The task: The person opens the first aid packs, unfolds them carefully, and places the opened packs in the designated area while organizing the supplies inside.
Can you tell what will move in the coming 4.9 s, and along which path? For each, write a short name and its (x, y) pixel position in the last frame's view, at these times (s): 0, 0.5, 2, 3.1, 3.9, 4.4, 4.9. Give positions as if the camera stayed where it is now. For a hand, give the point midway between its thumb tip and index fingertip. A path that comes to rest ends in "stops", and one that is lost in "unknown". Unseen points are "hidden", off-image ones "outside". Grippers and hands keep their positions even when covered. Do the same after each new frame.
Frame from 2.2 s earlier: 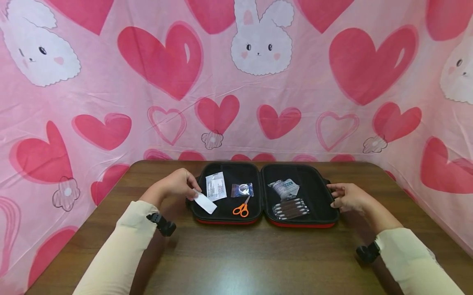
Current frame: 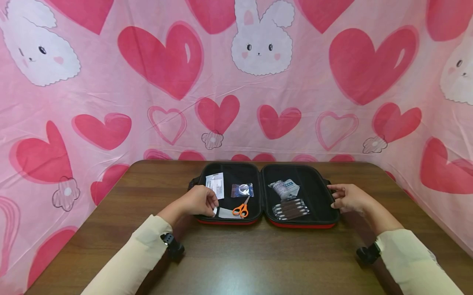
teal and white sachet: (215, 185) (215, 185) (218, 184) (199, 181) (205, 190) (218, 197) (217, 197)
left hand: (214, 214) (210, 213) (216, 194) (194, 177) (200, 186) (210, 192) (208, 191)

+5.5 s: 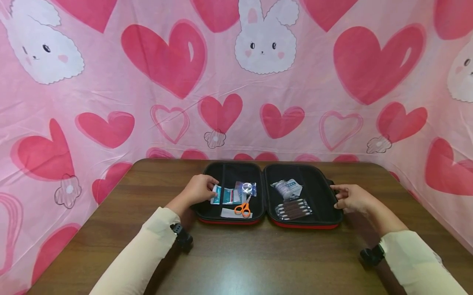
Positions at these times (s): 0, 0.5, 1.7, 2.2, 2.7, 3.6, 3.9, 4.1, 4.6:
teal and white sachet: (226, 196) (232, 196) (241, 196) stops
left hand: (217, 191) (217, 194) (223, 186) (240, 179) (244, 186) (243, 191) (243, 191) (243, 191) (240, 186)

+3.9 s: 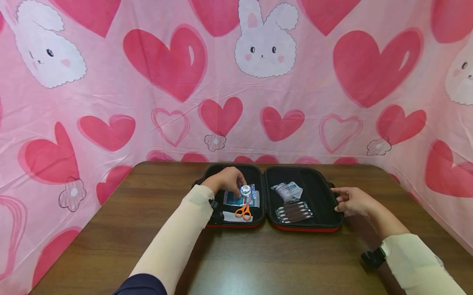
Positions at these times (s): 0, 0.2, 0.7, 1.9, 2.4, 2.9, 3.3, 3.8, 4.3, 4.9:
tape roll in clear bag: (245, 191) (246, 191) (243, 187) (211, 179) (214, 179) (215, 182) (218, 180) (228, 181) (233, 181) (237, 181)
left hand: (243, 193) (243, 193) (241, 188) (209, 178) (212, 177) (213, 181) (213, 179) (221, 180) (224, 179) (227, 179)

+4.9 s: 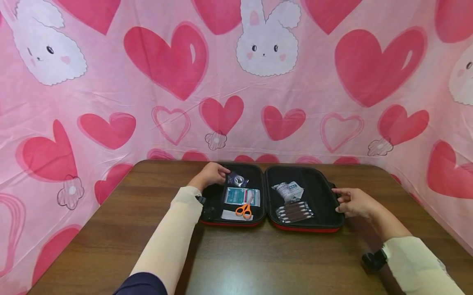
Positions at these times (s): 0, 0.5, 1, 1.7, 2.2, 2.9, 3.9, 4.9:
orange-handled scissors: (245, 209) (245, 209) (245, 209) (245, 209) (247, 208) (241, 207) (215, 187) (219, 189)
left hand: (227, 179) (224, 179) (228, 182) (245, 204) (248, 212) (241, 214) (212, 181) (216, 183)

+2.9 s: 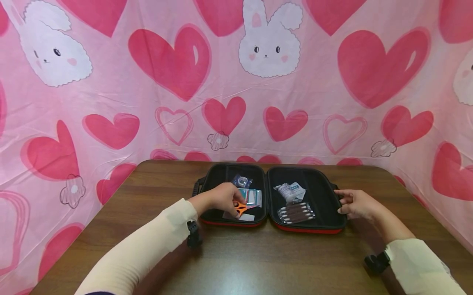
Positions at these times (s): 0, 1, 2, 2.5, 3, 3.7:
orange-handled scissors: (242, 207) (217, 188) (220, 190) (225, 190) (234, 197) (239, 200)
left hand: (242, 214) (214, 182) (218, 183) (222, 186) (226, 190) (228, 192)

